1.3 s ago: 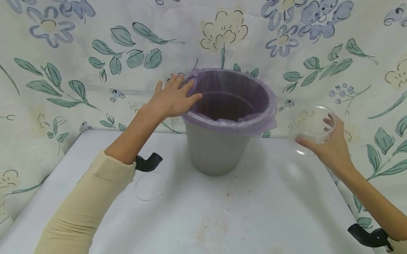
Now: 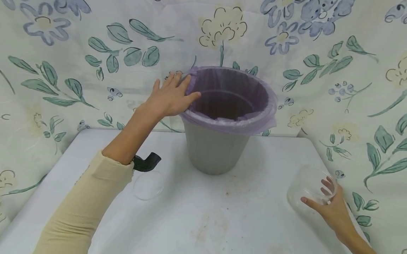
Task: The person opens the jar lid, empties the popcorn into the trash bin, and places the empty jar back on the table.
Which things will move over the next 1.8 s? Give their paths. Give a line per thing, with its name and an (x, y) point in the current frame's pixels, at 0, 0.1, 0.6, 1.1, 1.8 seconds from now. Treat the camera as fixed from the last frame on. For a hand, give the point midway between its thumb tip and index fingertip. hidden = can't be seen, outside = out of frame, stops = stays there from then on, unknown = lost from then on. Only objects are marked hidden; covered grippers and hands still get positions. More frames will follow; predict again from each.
right hand: (305, 185) (304, 187) (306, 191) (307, 194) (331, 174)

